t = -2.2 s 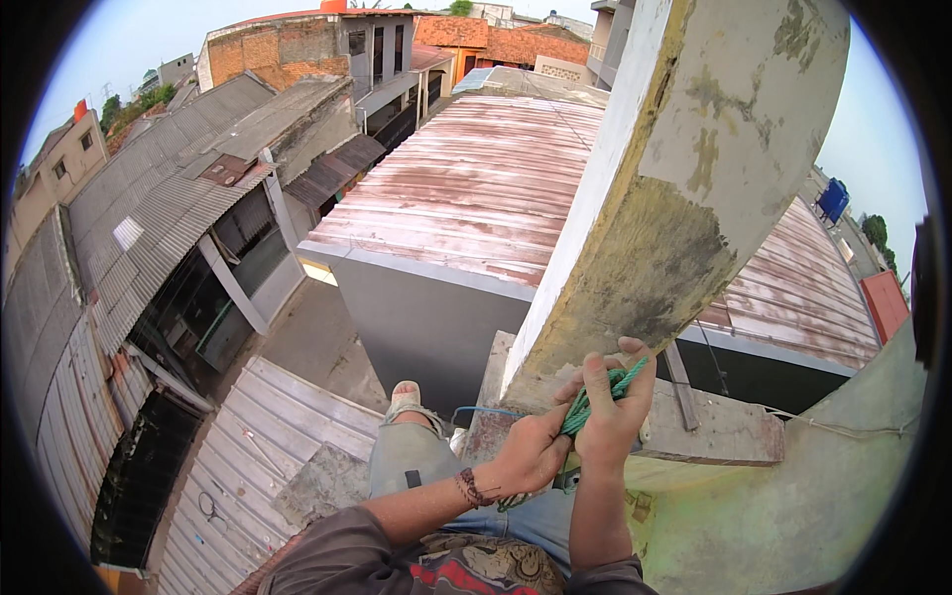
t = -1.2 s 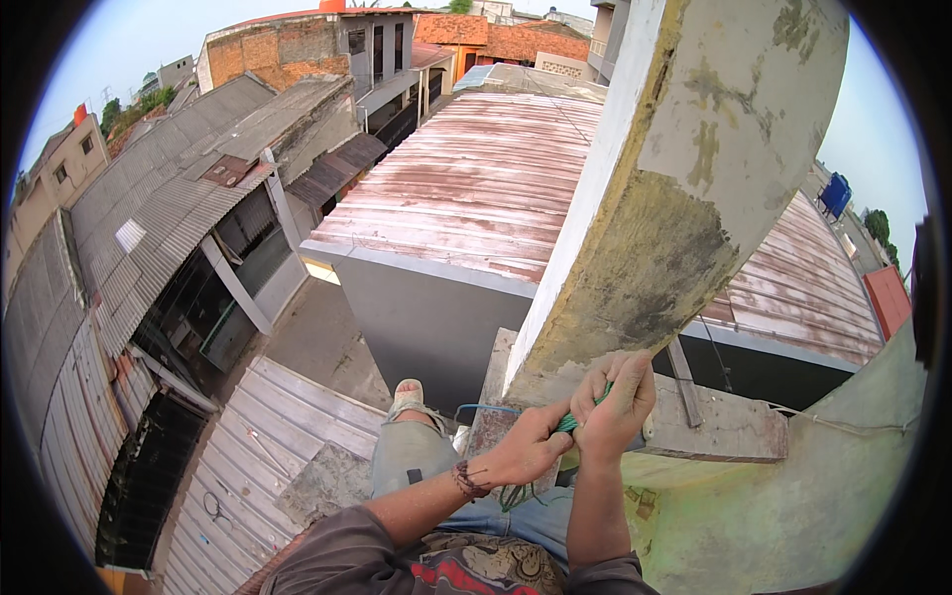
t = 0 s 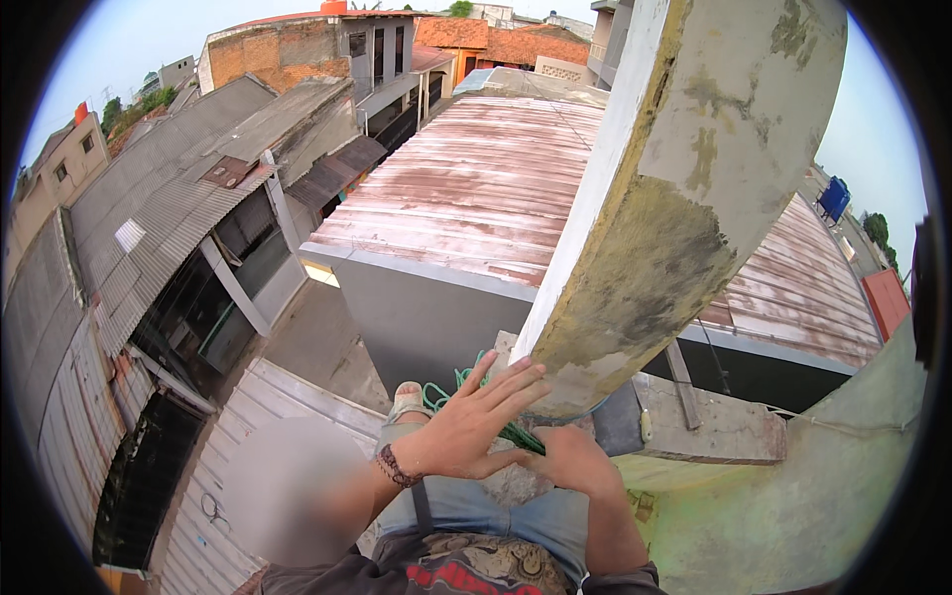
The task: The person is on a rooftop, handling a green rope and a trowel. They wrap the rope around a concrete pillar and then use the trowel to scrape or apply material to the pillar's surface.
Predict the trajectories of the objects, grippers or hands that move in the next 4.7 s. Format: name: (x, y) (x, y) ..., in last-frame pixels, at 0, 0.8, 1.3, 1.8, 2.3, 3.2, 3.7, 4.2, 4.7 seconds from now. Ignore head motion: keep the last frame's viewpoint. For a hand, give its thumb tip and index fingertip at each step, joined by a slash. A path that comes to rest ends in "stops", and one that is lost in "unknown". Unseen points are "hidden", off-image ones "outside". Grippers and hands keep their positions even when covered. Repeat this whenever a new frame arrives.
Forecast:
green rope: (506, 427) (574, 382) (546, 366) (454, 345) (482, 335) (550, 406) (569, 383) (542, 378) (470, 334)
left hand: (521, 424)/(519, 376) (563, 406)/(564, 383) (545, 372)/(555, 370) (433, 319)/(455, 325) (492, 341)/(510, 352) (540, 422)/(531, 409) (586, 401)/(594, 378) (555, 372)/(560, 383) (488, 315)/(503, 330)
right hand: (513, 455)/(534, 451) (612, 372)/(615, 332) (597, 346)/(577, 310) (479, 421)/(519, 364) (493, 399)/(506, 376) (584, 420)/(579, 389) (648, 363)/(630, 331) (576, 360)/(587, 309) (504, 397)/(514, 396)

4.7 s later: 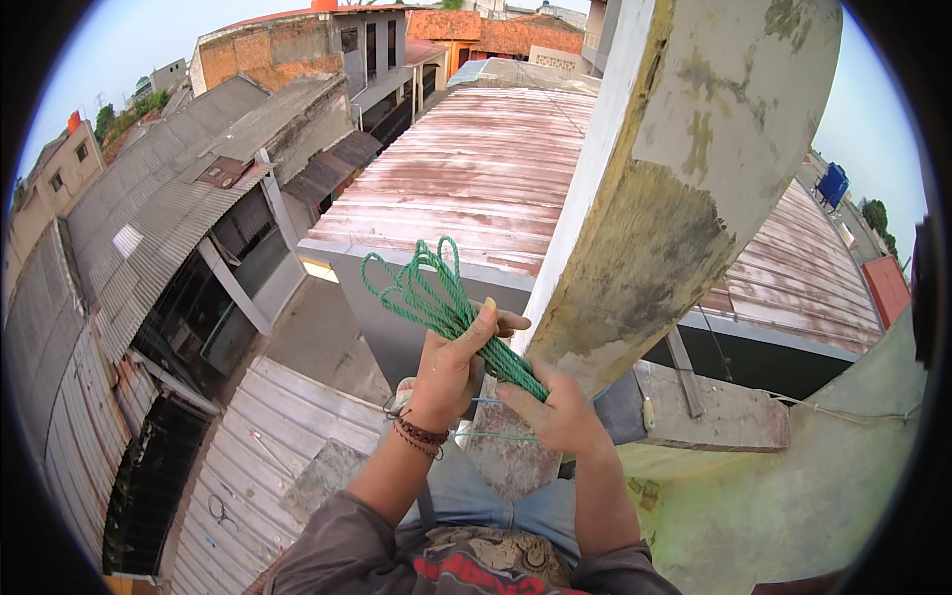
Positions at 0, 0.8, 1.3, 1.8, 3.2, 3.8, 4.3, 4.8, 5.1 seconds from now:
green rope: (464, 324) (564, 357) (553, 352) (562, 375) (476, 310) (454, 335) (545, 423) (468, 375) (463, 378)
left hand: (482, 304)/(498, 319) (538, 361)/(552, 340) (580, 350)/(588, 338) (577, 366)/(591, 354) (499, 317)/(474, 316) (477, 321)/(469, 328) (528, 435)/(528, 407) (466, 395)/(495, 360) (463, 391)/(491, 374)
right hand: (502, 389)/(512, 387) (576, 383)/(574, 367) (602, 298)/(598, 269) (568, 276)/(583, 277) (623, 405)/(624, 400) (659, 402)/(664, 396) (561, 368)/(564, 363) (549, 421)/(548, 414) (559, 421)/(560, 416)

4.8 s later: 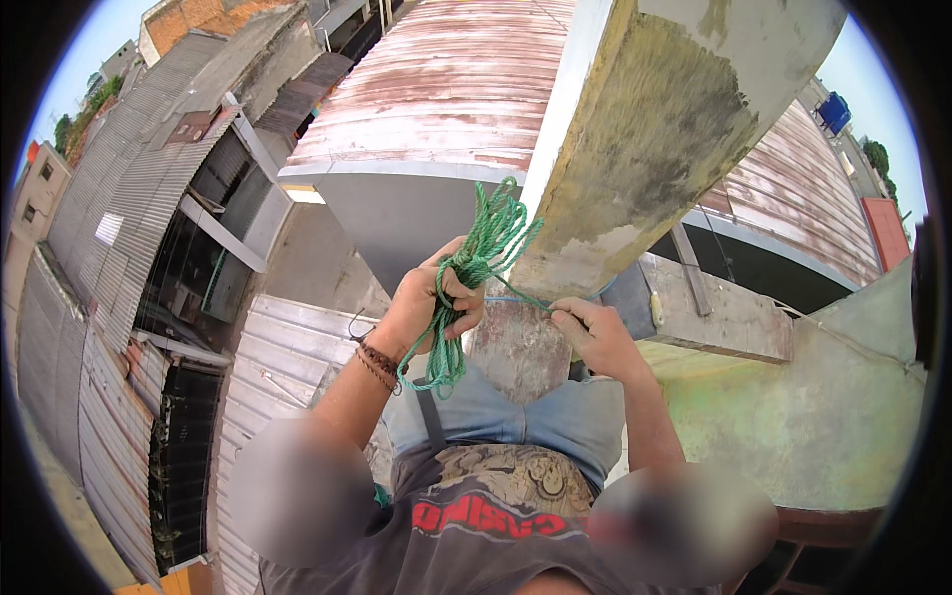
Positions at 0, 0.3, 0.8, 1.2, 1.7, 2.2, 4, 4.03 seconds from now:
green rope: (467, 271) (462, 275) (504, 307) (529, 316) (484, 270) (496, 297) (510, 290) (515, 306)
left hand: (466, 293)/(495, 251) (462, 289)/(492, 268) (496, 312)/(527, 302) (514, 326)/(549, 308) (507, 277)/(509, 274) (527, 308)/(489, 298) (511, 313)/(500, 285) (509, 317)/(500, 294)
right hand: (560, 317)/(557, 309) (570, 316)/(570, 311) (514, 366)/(538, 278) (530, 312)/(536, 286) (522, 311)/(520, 301) (503, 389)/(505, 377) (505, 394)/(515, 386) (508, 408)/(521, 397)

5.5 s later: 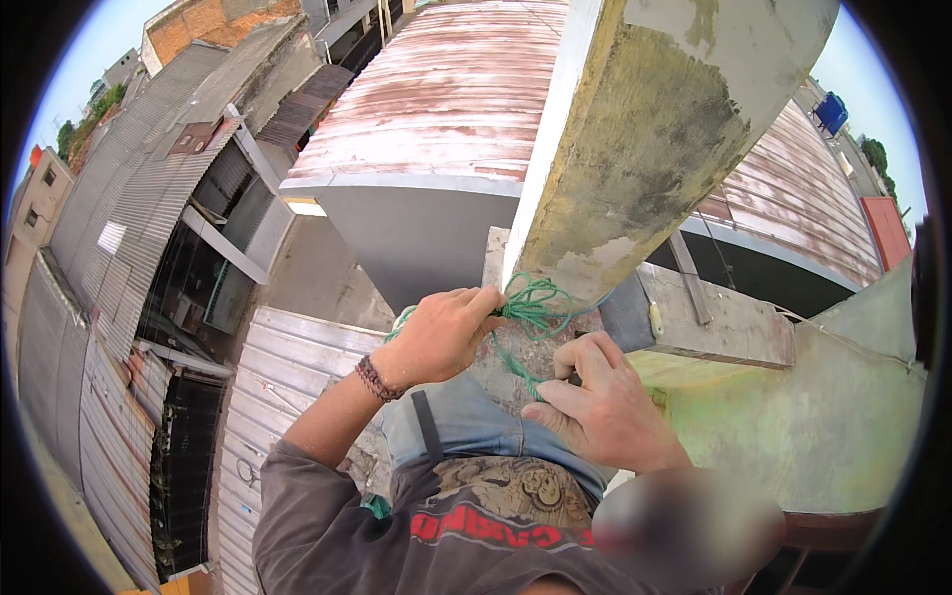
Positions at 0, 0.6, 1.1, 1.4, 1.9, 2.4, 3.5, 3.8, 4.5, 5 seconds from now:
green rope: (507, 308) (491, 250) (574, 370) (516, 300) (537, 331) (538, 313) (531, 389) stops
left hand: (501, 323)/(495, 308) (483, 261)/(473, 243) (549, 381)/(551, 349) (499, 309)/(489, 276) (514, 343)/(522, 324) (528, 337)/(517, 315) (521, 385)/(517, 382) (524, 390)/(521, 383) stops
right hand: (532, 414)/(552, 398) (471, 414)/(480, 408) (530, 295)/(531, 299) (474, 399)/(488, 403) (568, 325)/(563, 329) (539, 343)/(537, 325) (539, 388)/(543, 382) (538, 385)/(541, 378) (542, 391)/(539, 381) (549, 383)/(549, 376)

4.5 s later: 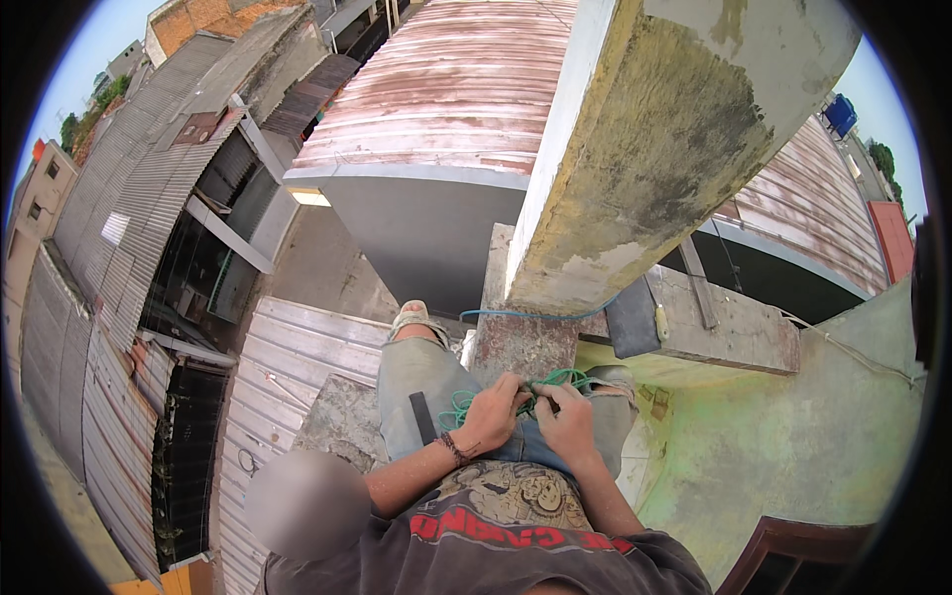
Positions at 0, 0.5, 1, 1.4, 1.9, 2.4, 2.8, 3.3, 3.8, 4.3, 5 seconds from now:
green rope: (531, 394) (535, 393) (536, 399) (533, 398) (522, 403) (523, 405) (518, 409) (561, 391) (549, 398) (540, 363) (527, 347)
left hand: (526, 396)/(524, 386) (529, 398)/(527, 390) (529, 402)/(530, 396) (527, 403)/(531, 394) (518, 393)/(515, 387) (526, 399)/(523, 395) (541, 404)/(523, 409) (551, 396)/(540, 398) (549, 411)/(534, 392) (511, 351)/(527, 326) (506, 346)/(522, 315)
right hand: (542, 398)/(540, 388) (550, 390)/(550, 382) (547, 400)/(547, 392) (543, 397)/(543, 387) (530, 405)/(531, 394) (518, 416)/(531, 409) (531, 419)/(543, 419) (603, 375)/(603, 383) (578, 380)/(603, 338) (515, 386)/(529, 347) (505, 387)/(526, 345)

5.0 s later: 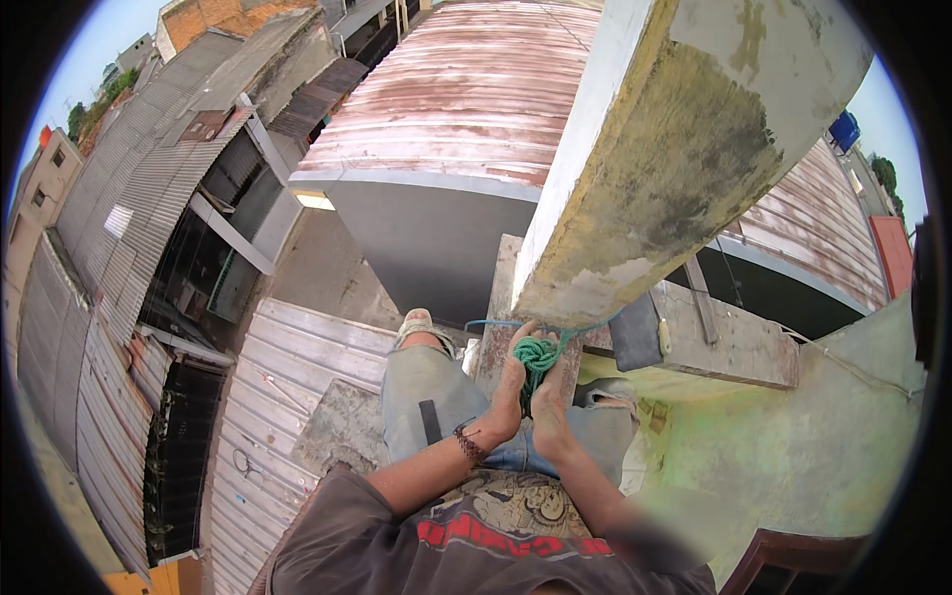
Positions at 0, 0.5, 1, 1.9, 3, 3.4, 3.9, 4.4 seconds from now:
green rope: (535, 357) (418, 329) (321, 520) hidden hidden hidden hidden hidden
scraper trowel with pale yellow handle: (662, 323) (662, 323) (662, 323) (662, 323) (657, 387) (651, 375) (650, 381) (635, 341)
thin blue cable: (518, 323) (518, 323) (518, 323) (518, 323) (534, 343) (551, 356) (544, 342) (531, 339)
left hand: (516, 356)/(531, 325) (438, 337)/(434, 341) (329, 514)/(321, 521) (424, 366)/(415, 364) (518, 348)/(519, 339) (534, 366)/(538, 354) (539, 367)/(541, 340) (564, 355)/(563, 334)
right hand: (514, 395)/(534, 355) (536, 366)/(552, 333) (581, 387)/(580, 386) (628, 363)/(632, 360) (658, 411)/(648, 407) (652, 394)/(639, 393) (653, 391)/(644, 396) (660, 365)/(663, 343)

